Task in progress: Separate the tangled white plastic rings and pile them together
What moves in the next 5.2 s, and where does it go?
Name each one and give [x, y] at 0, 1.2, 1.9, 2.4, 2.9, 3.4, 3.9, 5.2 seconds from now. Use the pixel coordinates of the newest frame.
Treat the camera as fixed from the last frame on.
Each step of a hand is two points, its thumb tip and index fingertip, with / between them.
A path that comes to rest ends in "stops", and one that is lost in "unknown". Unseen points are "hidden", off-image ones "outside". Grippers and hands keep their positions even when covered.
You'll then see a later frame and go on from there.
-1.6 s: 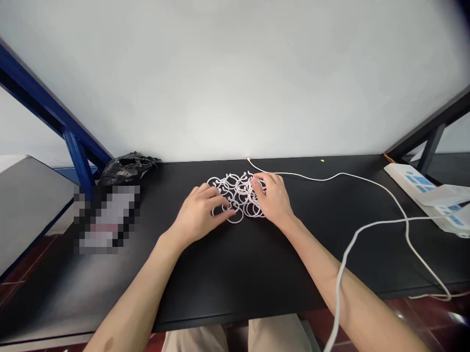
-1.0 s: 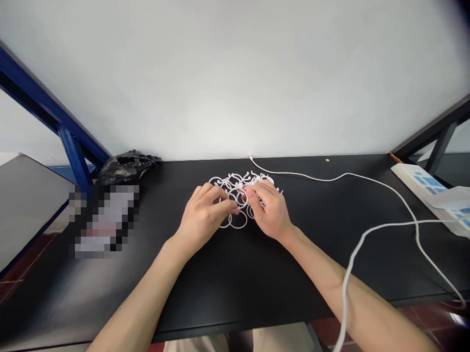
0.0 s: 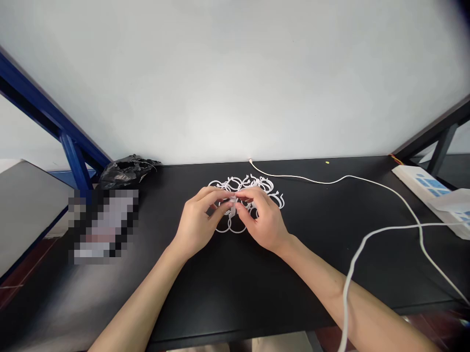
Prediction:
white plastic ring: [232, 201] [231, 205] [233, 205] [184, 190] [183, 191] [182, 193] [175, 191] [172, 191]
white plastic ring: [222, 224] [222, 224] [222, 224] [222, 224] [222, 224] [222, 224] [222, 224] [225, 206]
left hand: [230, 202]/[235, 197] [230, 203]/[231, 207] [237, 210]/[238, 200] [189, 190]/[188, 180] [203, 196]/[204, 193] [175, 194]/[177, 194] [178, 192]/[174, 195] [176, 188]/[173, 194]
right hand: [239, 205]/[235, 197] [241, 204]/[233, 202] [242, 201]/[236, 200] [246, 195]/[242, 193] [237, 209]/[227, 206] [229, 217]/[222, 216] [227, 220]/[219, 221] [238, 201]/[232, 199]

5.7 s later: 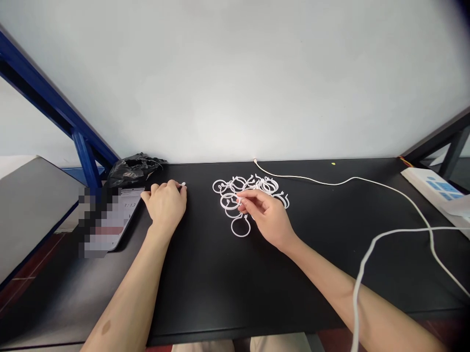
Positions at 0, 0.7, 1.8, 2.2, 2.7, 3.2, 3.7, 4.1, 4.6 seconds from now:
white plastic ring: [231, 202] [226, 206] [186, 189] hidden hidden hidden [194, 188] [183, 190] [180, 195]
white plastic ring: [241, 227] [241, 227] [226, 218] [228, 216] [226, 217] [226, 213] [231, 210] [228, 213] [227, 196]
left hand: [184, 186]/[180, 189] [220, 197]/[223, 200] [192, 187]/[189, 186] [194, 187]/[191, 187] [197, 187]/[195, 187] [216, 190]/[213, 187] [204, 190]/[199, 181] [197, 185]/[191, 176] [237, 206]/[237, 192]
right hand: [244, 201]/[237, 199] [245, 202]/[237, 202] [238, 216]/[233, 215] [238, 213]/[234, 213] [238, 211]/[230, 211] [241, 208]/[233, 209] [234, 217]/[230, 208] [234, 220]/[231, 224] [239, 212]/[233, 208]

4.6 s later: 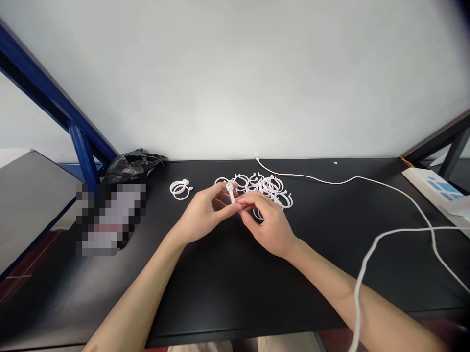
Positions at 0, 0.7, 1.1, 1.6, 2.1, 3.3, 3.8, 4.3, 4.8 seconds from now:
white plastic ring: [231, 194] [236, 200] [239, 204] [233, 205] [182, 186] [183, 190] stops
white plastic ring: hidden hidden hidden hidden hidden [238, 191] [245, 195] [229, 189] [237, 204]
left hand: [241, 204]/[240, 190] [236, 204]/[234, 184] [217, 186]/[220, 183] [239, 210]/[241, 197] [193, 183]/[185, 176] [238, 193]/[240, 190] [245, 198]/[245, 191] [237, 192]/[235, 186] [241, 211]/[241, 186]
right hand: [243, 210]/[237, 206] [250, 200]/[240, 197] [254, 197]/[244, 200] [246, 204]/[237, 198] [251, 199]/[250, 197] [245, 200]/[242, 201] [241, 205]/[240, 210] [255, 194]/[249, 195] [248, 202]/[235, 194]

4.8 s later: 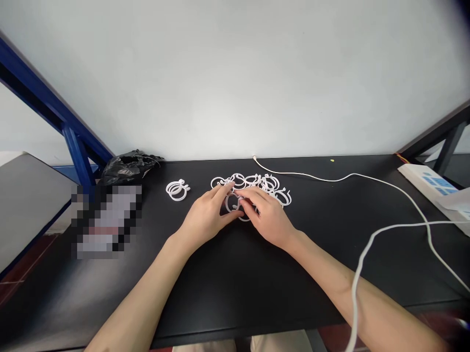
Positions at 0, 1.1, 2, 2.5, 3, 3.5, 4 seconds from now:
white plastic ring: [234, 202] [187, 178] [173, 187] [173, 187] hidden hidden hidden
white plastic ring: [245, 212] [242, 213] [244, 201] [237, 202] [181, 187] [175, 189] [175, 189]
left hand: [239, 209]/[237, 185] [196, 177]/[189, 167] [249, 211]/[248, 198] [241, 209]/[244, 196] [194, 180]/[188, 171] [221, 196]/[222, 200] [236, 206]/[232, 201]
right hand: [245, 200]/[232, 193] [233, 215]/[230, 203] [245, 198]/[240, 193] [243, 196]/[245, 191] [245, 200]/[240, 198] [243, 201]/[238, 200] [250, 194]/[242, 177]

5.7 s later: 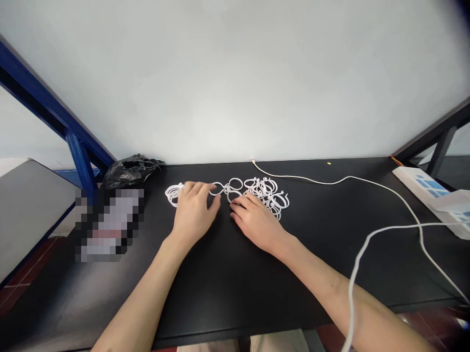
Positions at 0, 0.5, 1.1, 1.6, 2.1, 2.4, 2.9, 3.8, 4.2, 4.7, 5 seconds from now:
white plastic ring: [234, 197] [229, 197] [229, 207] [230, 209] [207, 194] [186, 193] hidden hidden hidden hidden hidden
white plastic ring: hidden hidden hidden hidden hidden hidden [245, 200] [230, 207] stops
left hand: [217, 195]/[215, 190] [220, 196]/[225, 192] [226, 200]/[229, 199] [236, 208]/[237, 200] [213, 194]/[212, 183] [194, 193]/[191, 183] [201, 196]/[186, 181] [226, 198]/[230, 199] [222, 200]/[227, 203] [228, 205]/[232, 207] [238, 213]/[240, 204]
right hand: [233, 212]/[229, 209] [231, 221]/[218, 209] [241, 208]/[232, 200] [242, 206]/[234, 204] [245, 202]/[239, 195] [248, 203]/[246, 200] [244, 204]/[242, 206] [237, 210]/[233, 199] [238, 212]/[227, 206] [242, 206]/[234, 206] [242, 205]/[233, 205]

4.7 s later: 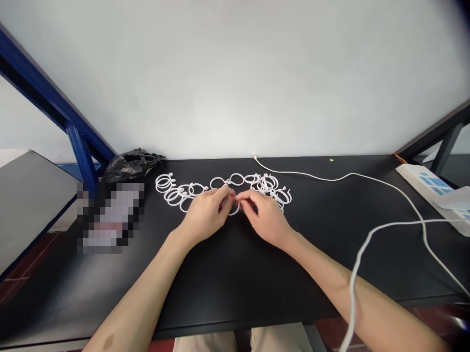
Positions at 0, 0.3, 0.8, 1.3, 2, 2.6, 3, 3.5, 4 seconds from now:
white plastic ring: [231, 205] [231, 202] [183, 183] [185, 183] stops
white plastic ring: hidden hidden hidden hidden [236, 198] [231, 195] [218, 203] [220, 207] [234, 194]
left hand: [230, 199]/[233, 201] [240, 207]/[242, 198] [195, 186]/[189, 175] [218, 188]/[217, 183] [238, 203]/[237, 193] [222, 192]/[226, 192] [219, 188]/[220, 188] [228, 189]/[229, 191] [234, 201]/[239, 181]
right hand: [244, 200]/[235, 200] [244, 200]/[235, 199] [253, 190]/[257, 185] [253, 190]/[252, 181] [252, 191]/[244, 183] [253, 191]/[244, 188] [253, 190]/[247, 186] [231, 214]/[227, 211] [247, 194]/[243, 191]

